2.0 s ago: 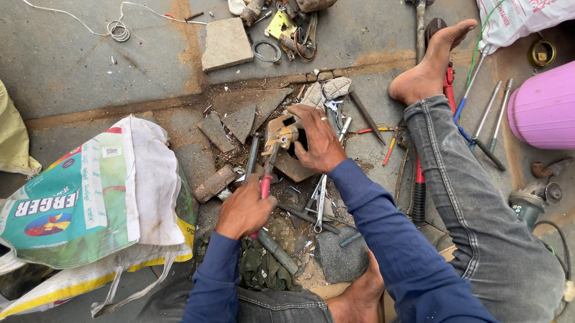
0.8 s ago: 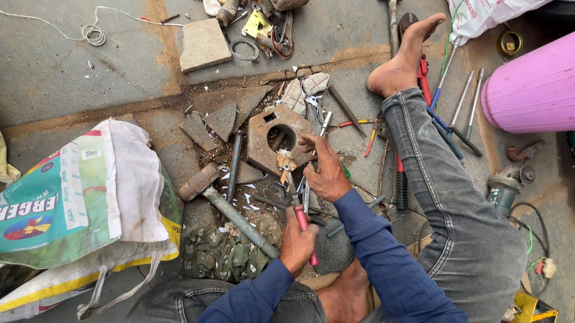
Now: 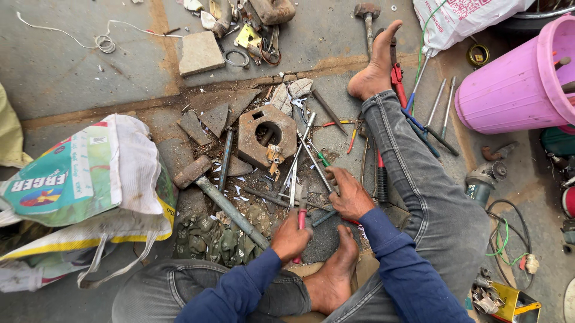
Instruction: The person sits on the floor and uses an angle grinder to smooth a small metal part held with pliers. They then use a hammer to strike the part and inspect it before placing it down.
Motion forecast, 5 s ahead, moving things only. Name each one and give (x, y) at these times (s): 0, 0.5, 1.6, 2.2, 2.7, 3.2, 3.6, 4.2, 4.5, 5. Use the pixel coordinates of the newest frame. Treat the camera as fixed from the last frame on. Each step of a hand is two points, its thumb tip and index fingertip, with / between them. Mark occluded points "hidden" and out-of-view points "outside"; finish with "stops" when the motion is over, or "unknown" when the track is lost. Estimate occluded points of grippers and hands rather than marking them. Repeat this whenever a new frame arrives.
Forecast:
pliers with pink-red handles: (301, 218) (294, 234) (286, 246) stops
sledge hammer with metal pipe handle: (221, 201) (221, 201) (221, 201) (238, 211) (311, 256) stops
steel chisel with mushroomed head: (226, 160) (226, 160) (217, 155) (147, 165) (260, 137) stops
left hand: (307, 233)/(298, 218) (298, 223)/(283, 211) (241, 162)/(225, 153) (165, 165)/(152, 157) (267, 142)/(269, 125) (274, 136)/(274, 119) stops
right hand: (334, 194)/(327, 169) (346, 215)/(340, 194) (283, 233)/(279, 209) (236, 231)/(240, 221) (325, 284)/(325, 274) (321, 273)/(320, 260) stops

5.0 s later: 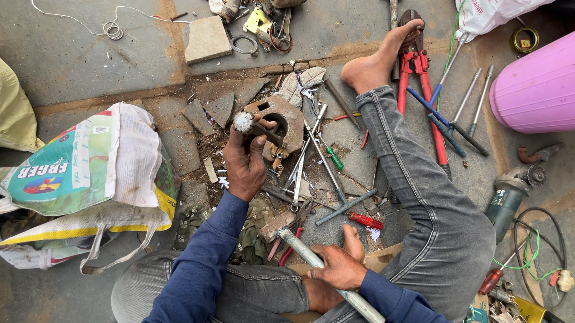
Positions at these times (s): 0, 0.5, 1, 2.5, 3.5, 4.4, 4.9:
small brass valve part: (279, 157) (272, 149) (269, 153) hidden (277, 113) (243, 137) (247, 137)
steel chisel with mushroomed head: (260, 130) (262, 133) (243, 127) (145, 109) (167, 110) (180, 114) (201, 116)
hexagonal iron block with hole: (278, 126) (278, 126) (278, 126) (265, 127) (274, 126) stops
left hand: (263, 134)/(259, 115) (264, 133)/(264, 121) (245, 130)/(241, 113) (147, 107)/(138, 91) (172, 110)/(161, 96) (179, 113)/(170, 97) (209, 120)/(202, 106)
right hand: (310, 275)/(313, 261) (307, 274)/(311, 260) (299, 246)/(305, 231) (230, 144)/(248, 91) (284, 145)/(291, 94) (256, 145)/(259, 138) (254, 147)/(260, 141)

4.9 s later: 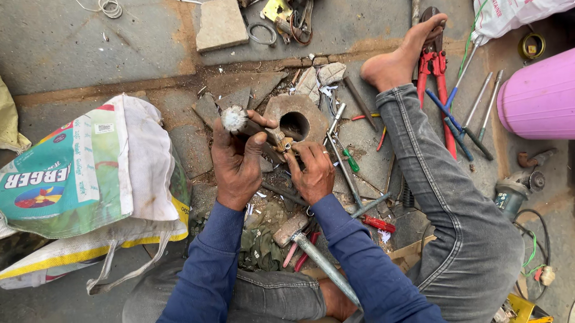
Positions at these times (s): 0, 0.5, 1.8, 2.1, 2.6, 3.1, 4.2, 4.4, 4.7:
small brass valve part: (282, 144) (297, 156) stops
sledge hammer with metal pipe handle: (318, 259) (318, 259) (318, 259) (318, 259) (322, 262) (375, 219) (460, 150) (388, 166) (517, 143)
steel chisel with mushroomed head: (252, 128) (277, 131) (286, 127) (288, 128) (304, 126) (309, 134) (309, 125) (297, 121) (298, 121)
left hand: (261, 133)/(254, 117) (289, 136)/(279, 120) (298, 136)/(288, 116) (300, 137)/(290, 114) (310, 142)/(303, 120) (313, 143)/(312, 128) (306, 139)/(308, 123) (303, 136)/(304, 123) (302, 138)/(300, 126)
right hand: (287, 155)/(295, 148) (314, 199)/(325, 184) (324, 218)/(332, 204) (322, 223)/(330, 209) (307, 271)/(312, 268) (375, 258)/(367, 243) (474, 225)/(456, 202) (422, 222)/(412, 217) (558, 235)/(502, 212)

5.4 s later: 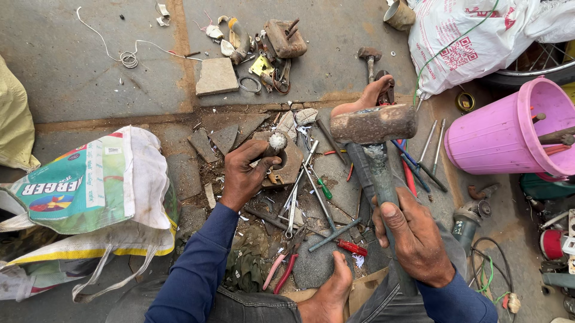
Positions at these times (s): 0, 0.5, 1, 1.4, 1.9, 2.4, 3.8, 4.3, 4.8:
sledge hammer with metal pipe handle: (382, 178) (332, 172) (346, 164) (546, 160) (397, 181) (351, 184) (302, 194) (302, 196) (306, 220)
steel chisel with mushroomed head: (274, 148) (276, 151) (270, 147) (265, 148) (259, 145) (263, 151) (222, 137) (218, 141) (182, 153)
left hand: (279, 159)/(275, 148) (282, 161)/(280, 148) (278, 157)/(276, 142) (278, 157)/(277, 142) (271, 153)/(272, 142) (274, 159)/(274, 143) (238, 139)/(236, 135) (215, 133)/(215, 131) (197, 138)/(193, 140)
right hand: (387, 204)/(374, 204) (350, 198)/(350, 193) (378, 194)/(376, 188) (487, 197)/(454, 180) (413, 212)/(405, 217) (360, 209)/(363, 221) (300, 207)/(309, 213) (299, 211)/(306, 219) (301, 229)/(301, 240)

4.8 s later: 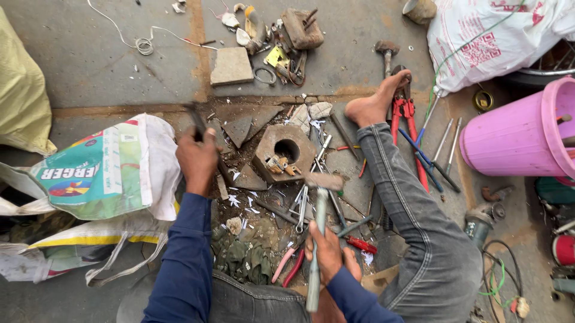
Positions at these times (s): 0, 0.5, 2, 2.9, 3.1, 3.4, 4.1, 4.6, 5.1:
small brass valve part: (280, 165) (280, 165) (292, 163) (284, 172) stops
sledge hammer with metal pipe handle: (321, 215) (315, 240) (308, 256) stops
steel chisel with mushroomed head: (211, 145) (247, 168) stops
small copper-coloured metal strip: hidden hidden hidden (287, 178) (287, 178) (284, 176) (299, 182) (298, 182) (282, 201)
left hand: (214, 129)/(209, 131) (272, 160)/(251, 156) (283, 167)/(279, 165) (187, 143)/(193, 143) (198, 144)/(191, 128) (211, 145)/(196, 127) (215, 137)/(211, 131) (212, 135)/(209, 129) (206, 145)/(204, 141)
right hand: (312, 223)/(311, 234) (301, 247)/(301, 255) (299, 171)/(294, 170) (306, 201)/(301, 204) (297, 193)/(300, 192) (283, 183)/(292, 169) (296, 190)/(305, 180) (296, 196)/(311, 175) (328, 203)/(332, 203)

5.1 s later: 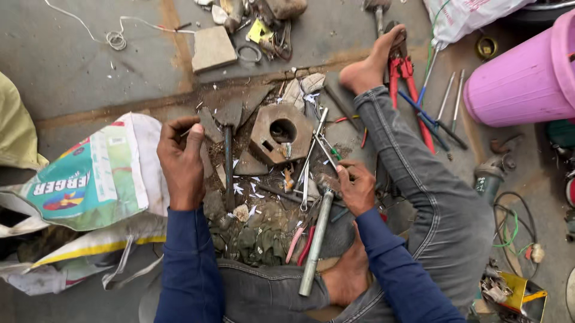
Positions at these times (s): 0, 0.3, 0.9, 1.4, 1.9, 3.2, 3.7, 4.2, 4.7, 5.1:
small shiny metal ring: hidden hidden hidden hidden hidden (375, 138) (561, 220) (552, 283) hidden hidden
left hand: (199, 129)/(196, 125) (201, 121)/(198, 117) (201, 120)/(196, 116) (200, 120)/(196, 117) (201, 121)/(197, 117) (220, 126)/(217, 124) (383, 216)/(379, 213) (375, 228)/(372, 223) (373, 231)/(373, 224) (529, 322)/(502, 295)
right hand: (336, 173)/(340, 172) (317, 178)/(318, 176) (306, 143)/(296, 134) (298, 151)/(286, 133) (311, 173)/(308, 169) (384, 144)/(378, 131) (565, 232)/(566, 222) (547, 287)/(553, 282) (543, 284)/(541, 274) (558, 168)/(560, 163)

